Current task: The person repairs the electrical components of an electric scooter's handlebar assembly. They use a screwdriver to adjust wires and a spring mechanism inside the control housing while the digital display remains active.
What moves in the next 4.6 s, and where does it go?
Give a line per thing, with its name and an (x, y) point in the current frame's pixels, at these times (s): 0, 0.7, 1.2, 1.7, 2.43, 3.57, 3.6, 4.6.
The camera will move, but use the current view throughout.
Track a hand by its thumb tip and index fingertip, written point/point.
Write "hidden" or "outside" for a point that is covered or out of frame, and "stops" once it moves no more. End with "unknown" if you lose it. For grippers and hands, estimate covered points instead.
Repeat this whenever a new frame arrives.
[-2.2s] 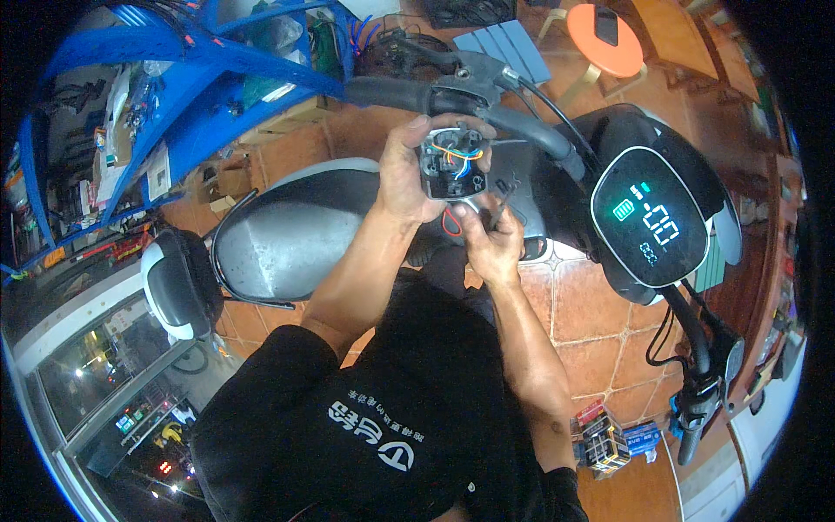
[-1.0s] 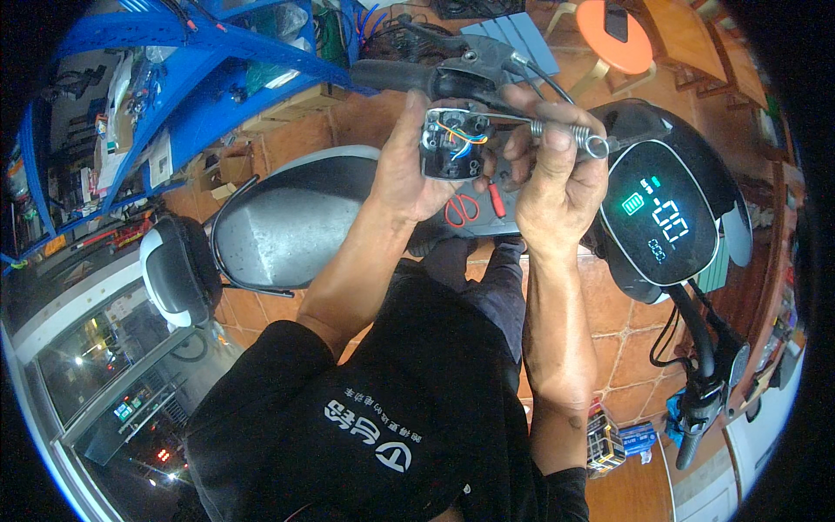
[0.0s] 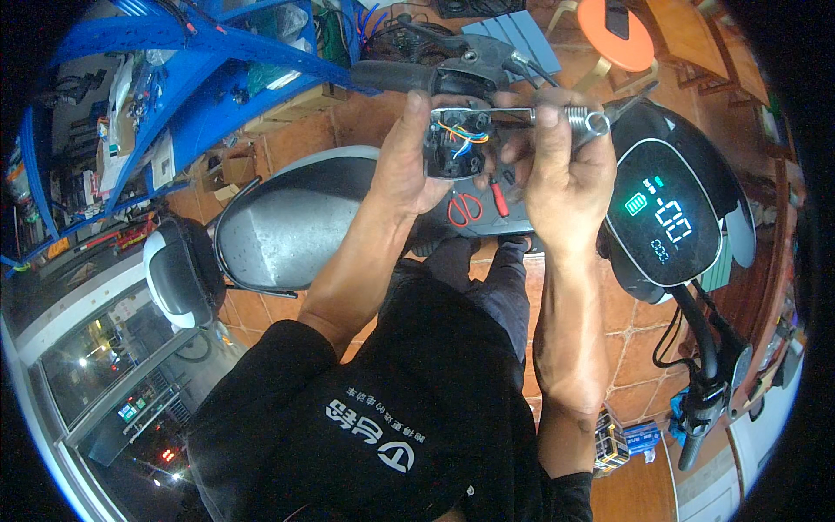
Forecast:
metal screwdriver tool with coil spring: (558, 117) (555, 118) (557, 117) (564, 113) (580, 145) (563, 173) (563, 172) (545, 176)
right hand: (543, 109)/(536, 101) (544, 104)/(535, 104) (544, 103)/(538, 105) (565, 92)/(533, 107) (586, 139)/(562, 119) (533, 170)/(536, 151) (534, 168)/(536, 150) (516, 169)/(512, 153)

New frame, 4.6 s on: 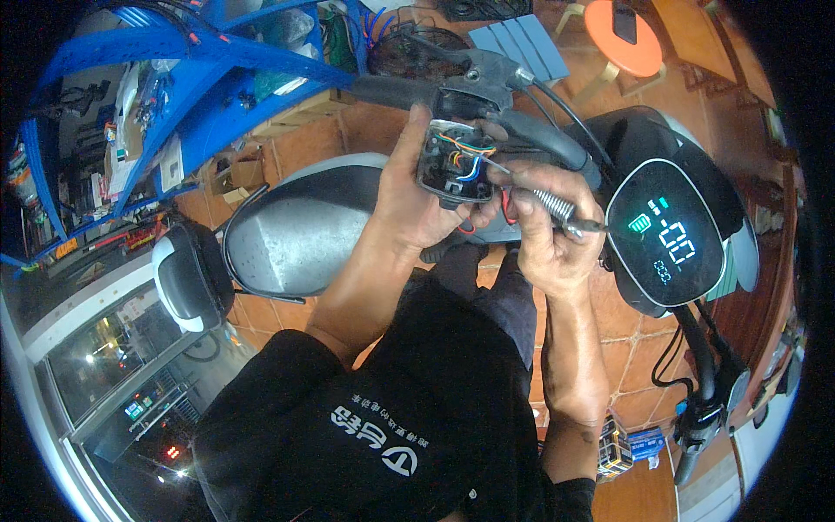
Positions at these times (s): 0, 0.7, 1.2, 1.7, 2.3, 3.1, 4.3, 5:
black switch housing with coloured wires: (457, 162) (466, 176) (464, 192) (468, 198) (472, 188) (472, 185) (463, 169) (458, 166)
metal screwdriver tool with coil spring: (545, 201) (587, 239) (522, 179) (517, 185) (513, 181) (510, 184) (500, 178) (524, 193)
left hand: (404, 103)/(496, 124) (406, 121)/(498, 133) (433, 159)/(490, 136) (439, 165)/(490, 142) (451, 183)/(486, 141) (456, 180)/(486, 136) (442, 167)/(464, 132) (396, 122)/(464, 115)
right hand: (516, 194)/(513, 176) (552, 234)/(559, 217) (483, 186)/(490, 180) (489, 192)/(494, 186) (482, 192)/(485, 200) (473, 191)/(478, 191) (476, 175)/(479, 177) (506, 198)/(512, 177)

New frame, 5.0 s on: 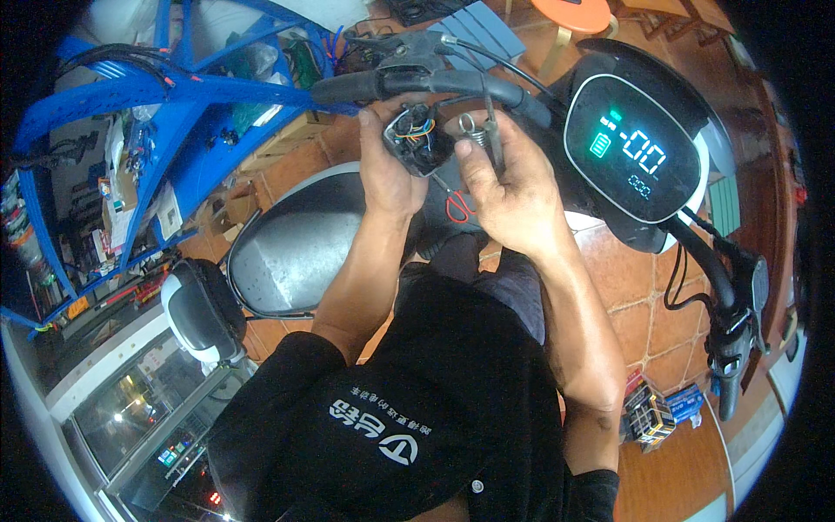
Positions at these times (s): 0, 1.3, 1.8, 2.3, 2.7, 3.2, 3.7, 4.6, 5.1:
black switch housing with coloured wires: (417, 140) (441, 156) (445, 156) (445, 152) (434, 157) (426, 157) (420, 159) (433, 157) (442, 155)
metal screwdriver tool with coil spring: (476, 141) (495, 222) (472, 226) (471, 221) (500, 207) (491, 178) (481, 172) (490, 184) (497, 206)
left hand: (352, 112)/(413, 93) (380, 146)/(428, 111) (394, 149)/(426, 115) (412, 149)/(426, 116) (382, 136)/(425, 112) (374, 131)/(426, 112) (376, 120)/(437, 117) (404, 132)/(441, 112) (403, 121)/(444, 108)
right hand: (458, 149)/(463, 131) (478, 225)/(487, 197) (469, 226)/(471, 195) (460, 217)/(467, 192) (490, 214)/(493, 184) (479, 182)/(480, 165) (478, 169)/(462, 168) (450, 168)/(468, 153) (465, 172)/(465, 149)

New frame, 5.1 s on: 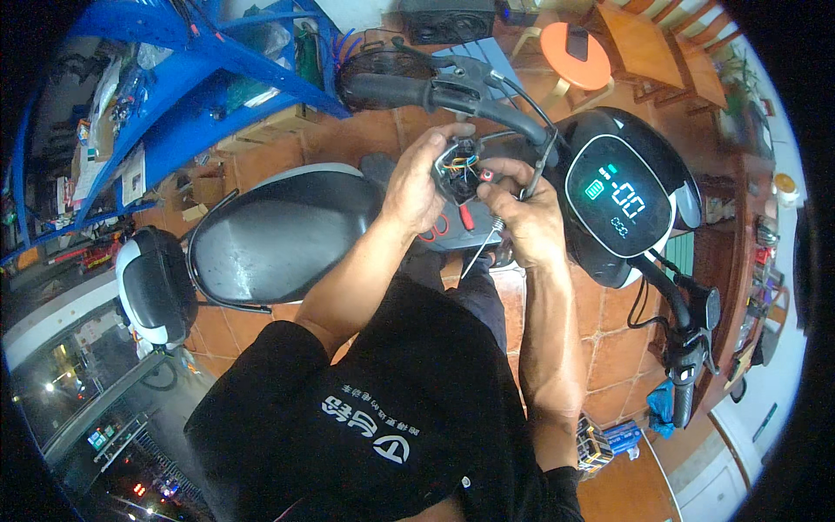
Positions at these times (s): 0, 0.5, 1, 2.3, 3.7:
black switch housing with coloured wires: (459, 171) (462, 173) (470, 171) (478, 191) (480, 188)
left hand: (433, 132)/(468, 130) (442, 147)/(465, 130) (482, 179)/(485, 146) (492, 193)/(500, 170) (477, 175)/(491, 159)
right hand: (479, 190)/(481, 170) (485, 177)/(482, 160) (494, 173)/(486, 154) (499, 185)/(494, 183) (491, 182)/(487, 178)

